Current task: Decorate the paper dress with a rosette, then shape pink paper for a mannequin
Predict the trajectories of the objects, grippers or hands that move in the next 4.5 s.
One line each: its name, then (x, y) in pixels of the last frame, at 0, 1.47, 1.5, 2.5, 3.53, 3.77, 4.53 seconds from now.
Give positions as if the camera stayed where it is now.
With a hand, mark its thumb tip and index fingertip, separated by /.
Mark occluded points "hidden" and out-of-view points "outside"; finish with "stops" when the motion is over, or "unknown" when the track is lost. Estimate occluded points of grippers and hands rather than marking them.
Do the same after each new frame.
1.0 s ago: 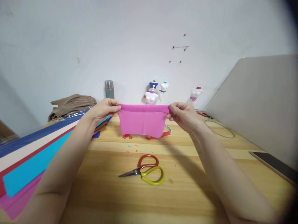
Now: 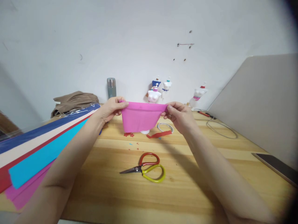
pink crepe paper piece: (142, 117) (145, 123) (144, 123) (143, 132) (139, 120) (138, 106) (144, 96)
left hand: (131, 105)/(123, 106) (145, 116)/(139, 109) (145, 117)/(139, 110) (155, 117)/(143, 120) (129, 106)/(126, 105) (135, 92)/(131, 90) (153, 83)/(148, 83)
right hand: (163, 105)/(166, 108) (158, 110)/(161, 112) (158, 110)/(161, 113) (150, 119)/(152, 121) (159, 107)/(158, 110) (157, 102)/(157, 107) (154, 109)/(154, 112)

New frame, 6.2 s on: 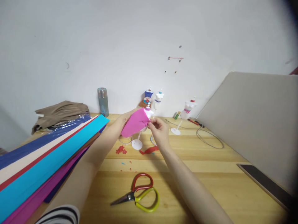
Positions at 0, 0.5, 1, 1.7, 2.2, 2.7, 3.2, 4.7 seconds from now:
right hand: (148, 122)/(149, 124) (147, 122)/(148, 125) (147, 125)/(148, 128) (146, 127)/(147, 129) (146, 126)/(148, 124) (143, 124)/(143, 118) (143, 125)/(143, 124) (143, 125)/(144, 124)

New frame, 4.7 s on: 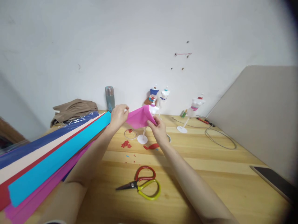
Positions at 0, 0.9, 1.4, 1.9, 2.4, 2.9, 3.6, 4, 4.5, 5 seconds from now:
pink crepe paper piece: (141, 117) (139, 116) (144, 122) (175, 166) (155, 134) (147, 132) (142, 131) (142, 134) (144, 132) (139, 133)
left hand: (128, 112)/(130, 110) (131, 115)/(130, 117) (138, 124)/(133, 129) (146, 152)/(160, 135) (139, 126)/(138, 121) (127, 116)/(123, 114) (122, 113)/(122, 110) (121, 113)/(122, 107) (125, 116)/(125, 108) (125, 116)/(123, 114)
right hand: (147, 121)/(148, 120) (153, 120)/(155, 118) (152, 125)/(156, 119) (174, 133)/(171, 139) (171, 120)/(172, 119) (170, 120)/(169, 117) (162, 123)/(166, 124) (161, 126)/(164, 124) (162, 125)/(166, 125) (159, 127)/(162, 127)

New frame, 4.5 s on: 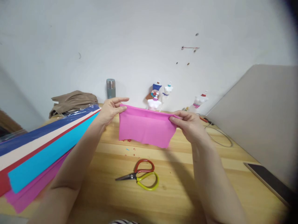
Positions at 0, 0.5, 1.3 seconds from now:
pink crepe paper piece: (147, 126) (141, 126) (139, 124)
left hand: (128, 108)/(128, 101) (128, 109)/(125, 106) (128, 102)/(124, 102)
right hand: (165, 120)/(169, 119) (162, 121)/(165, 121) (161, 124)/(165, 127)

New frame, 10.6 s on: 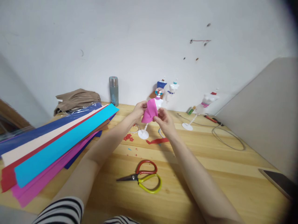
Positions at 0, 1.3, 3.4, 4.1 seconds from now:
pink crepe paper piece: (150, 111) (149, 111) (149, 162) (136, 137)
left hand: (153, 106)/(151, 107) (149, 110)/(150, 107) (136, 137)/(132, 131) (137, 122)/(137, 118)
right hand: (152, 117)/(155, 110) (153, 116)/(155, 111) (154, 141)/(156, 143) (147, 137)/(147, 134)

